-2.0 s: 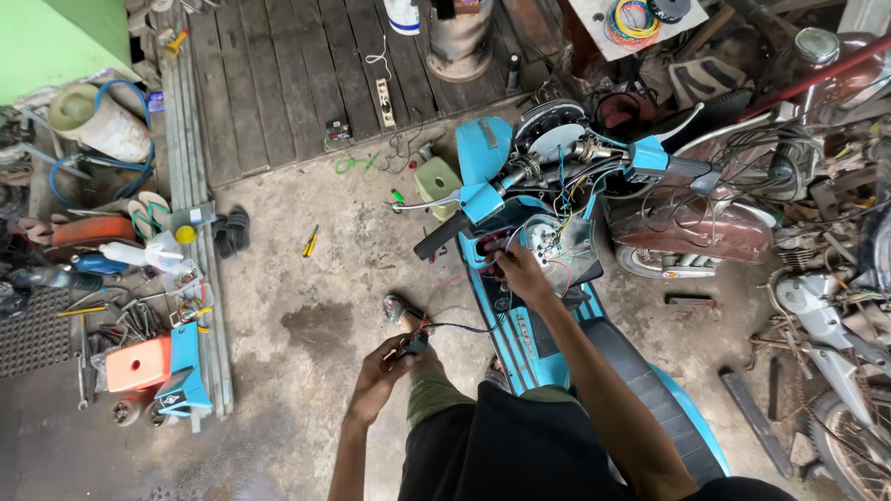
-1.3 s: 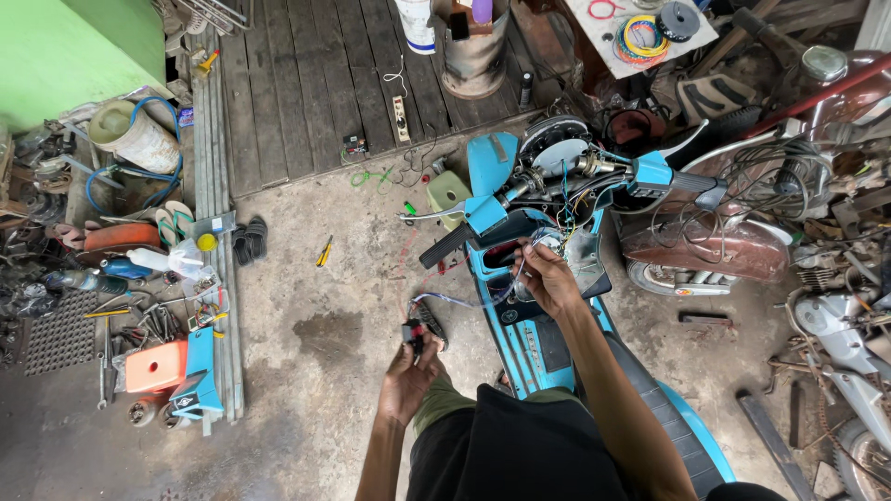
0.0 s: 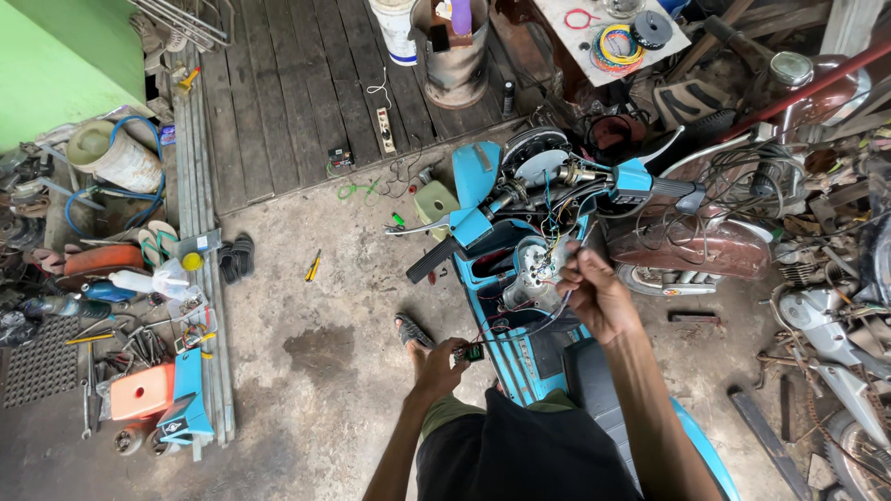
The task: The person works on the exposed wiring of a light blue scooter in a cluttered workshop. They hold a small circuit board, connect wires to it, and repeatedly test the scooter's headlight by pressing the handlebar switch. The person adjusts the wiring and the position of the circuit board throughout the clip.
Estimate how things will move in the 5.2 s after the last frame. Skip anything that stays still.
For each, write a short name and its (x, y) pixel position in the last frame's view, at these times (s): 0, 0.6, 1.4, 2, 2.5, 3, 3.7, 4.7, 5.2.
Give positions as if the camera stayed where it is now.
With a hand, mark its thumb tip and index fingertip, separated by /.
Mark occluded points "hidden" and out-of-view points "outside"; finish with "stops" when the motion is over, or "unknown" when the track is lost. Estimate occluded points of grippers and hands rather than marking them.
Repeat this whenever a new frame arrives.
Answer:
small black-cased circuit board with wires: (468, 354) (519, 300) hidden hidden (585, 300) (445, 373) (472, 293) (500, 263) (519, 328)
left hand: (470, 362)/(467, 343) (528, 273)/(534, 271) (466, 278)/(483, 272) (554, 343)/(544, 294) (584, 316)/(577, 282) (453, 379)/(430, 351) (465, 277)/(465, 268) (472, 219)/(486, 226) (506, 305)/(522, 315)
right hand: (581, 255)/(569, 246) (522, 289)/(513, 293) unknown

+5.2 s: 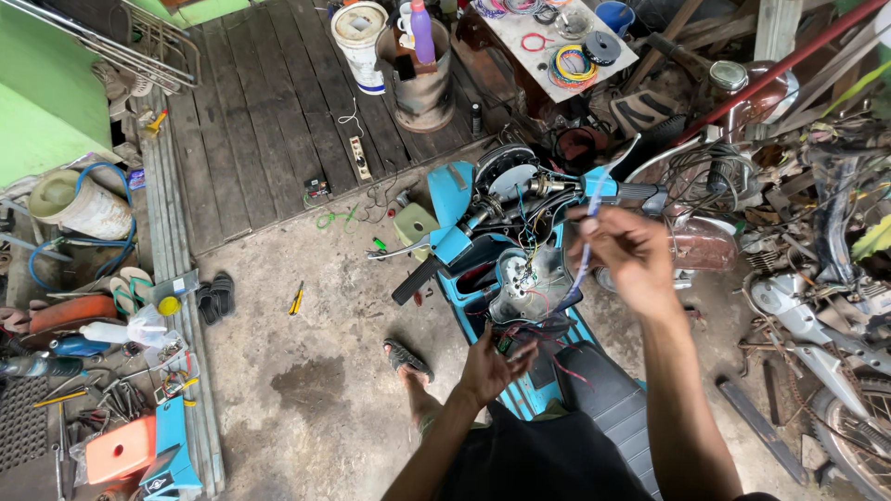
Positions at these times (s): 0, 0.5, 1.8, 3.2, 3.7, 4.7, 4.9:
small black-cased circuit board with wires: (507, 344) (507, 191) (576, 159) (560, 202) (542, 273) (543, 297) (551, 313)
left hand: (492, 322)/(508, 330) (488, 191)/(498, 184) (567, 148)/(584, 112) (539, 195)/(561, 166) (526, 258)/(532, 253) (532, 302)/(532, 303) (524, 312)/(526, 317)
right hand: (588, 223)/(572, 217) (712, 198)/(707, 219) (584, 250)/(575, 187) (583, 237)/(575, 225) (569, 265)/(560, 261) (563, 284)/(540, 288) (562, 293)/(540, 311)

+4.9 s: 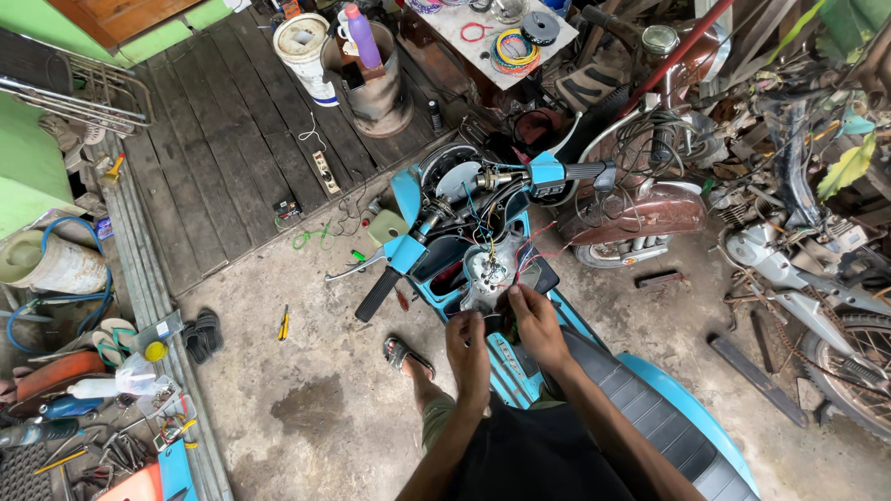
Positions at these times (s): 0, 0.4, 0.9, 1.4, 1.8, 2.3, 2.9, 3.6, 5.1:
small black-cased circuit board with wires: (507, 309) (496, 352) (492, 397) (502, 370) (506, 363) (528, 362) (529, 365) (536, 381) (518, 375)
left hand: (479, 312)/(485, 316) (458, 278)/(473, 289) (482, 299)/(496, 313) (423, 267)/(436, 269) (416, 284)/(421, 275) (427, 269)/(436, 261) (416, 253)/(416, 245) (429, 272)/(426, 273) (425, 260)/(421, 262)
right hand: (514, 288)/(496, 308) (490, 344)/(500, 367) (485, 404)/(510, 415) (495, 366)/(519, 377) (500, 360)/(516, 377) (526, 358)/(539, 376) (526, 359)/(540, 377) (528, 378)/(549, 393) (509, 373)/(526, 391)

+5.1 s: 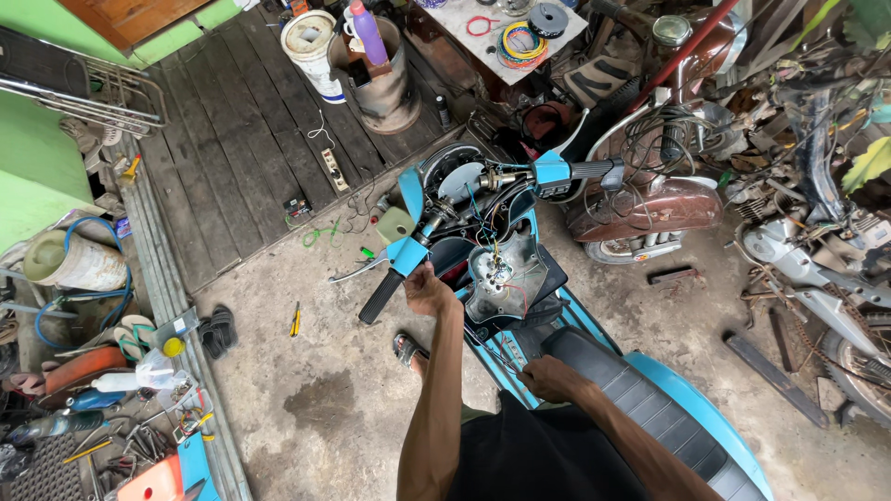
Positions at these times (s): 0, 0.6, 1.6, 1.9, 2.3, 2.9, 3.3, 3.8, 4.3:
small black-cased circuit board with wires: (525, 374) (522, 350) (479, 304) (479, 311) (484, 319) (486, 315) (480, 313) (484, 300) (471, 286)
right hand: (516, 373)/(533, 391) (515, 341)/(527, 356) (481, 304)/(485, 302) (481, 310)/(486, 307) (485, 315)/(488, 312) (488, 314)/(491, 312) (483, 314)/(487, 311) (483, 300)/(487, 298) (469, 286)/(473, 282)

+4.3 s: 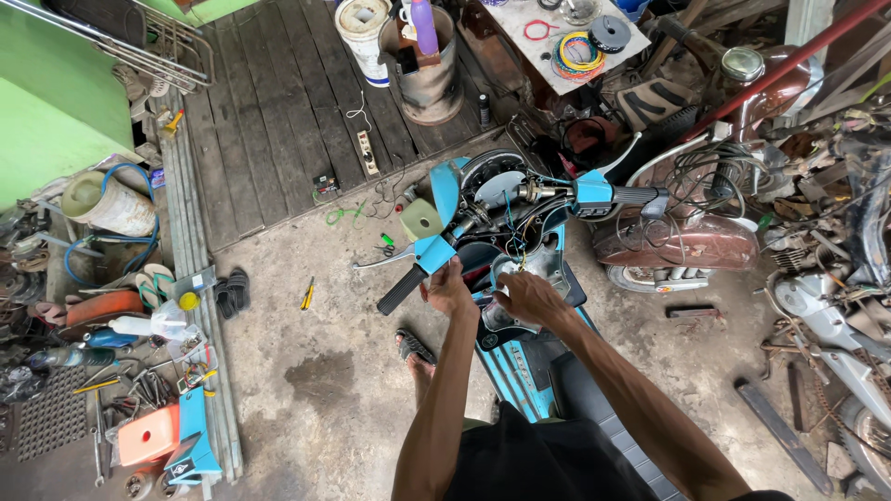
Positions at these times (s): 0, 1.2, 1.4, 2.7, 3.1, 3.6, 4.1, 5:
small black-cased circuit board with wires: (497, 292) (480, 281) (487, 273) (464, 269) (466, 275) (461, 284) (460, 277) (438, 327)
left hand: (457, 258)/(451, 260) (453, 262)/(454, 264) (452, 259)/(449, 262) (453, 255)/(452, 257) (456, 257)/(452, 255) (449, 271)/(446, 265) (464, 282)/(450, 269) (425, 328)/(427, 320)
right hand: (496, 293)/(500, 289) (464, 256)/(457, 253) (471, 252)/(463, 252) (462, 250)/(460, 248) (451, 241)/(455, 251) (452, 239)/(461, 253) (454, 239)/(460, 246) (467, 247)/(472, 251)

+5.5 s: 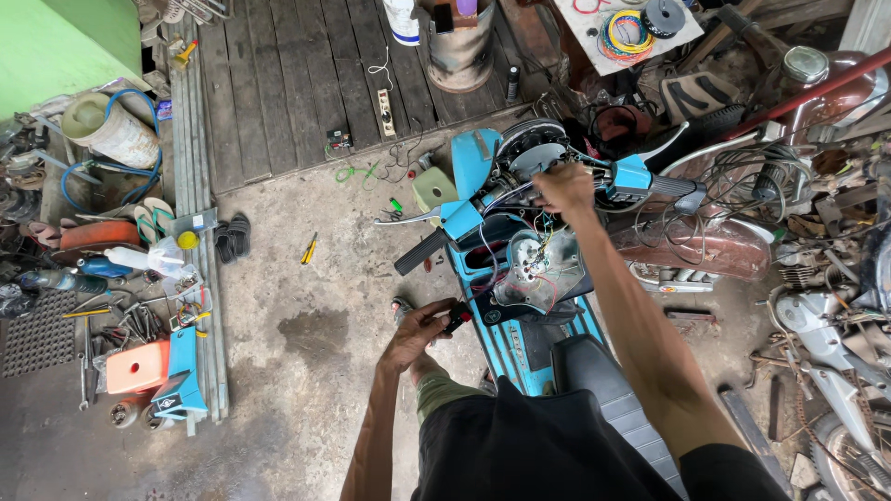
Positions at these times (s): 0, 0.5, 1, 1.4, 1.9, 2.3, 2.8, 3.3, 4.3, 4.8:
small black-cased circuit board with wires: (457, 316) (463, 285) (462, 283) (461, 286) (467, 285) (468, 287) (473, 293) (474, 292) (483, 291) (483, 291)
left hand: (452, 316)/(455, 298) (457, 294)/(461, 269) (458, 295)/(463, 271) (456, 298)/(453, 261) (460, 285)/(462, 263) (469, 267)/(465, 261) (466, 246)/(461, 250) (469, 242)/(466, 247) (446, 233)/(461, 234) (457, 222)/(464, 221)
right hand: (535, 182)/(541, 187) (602, 188)/(613, 203) (465, 250)/(470, 266) (477, 259)/(474, 249) (464, 248)/(463, 248) (472, 251)/(467, 252) (465, 257)/(463, 256) (466, 256)/(468, 259) (480, 258)/(477, 260) (479, 257)/(475, 259)

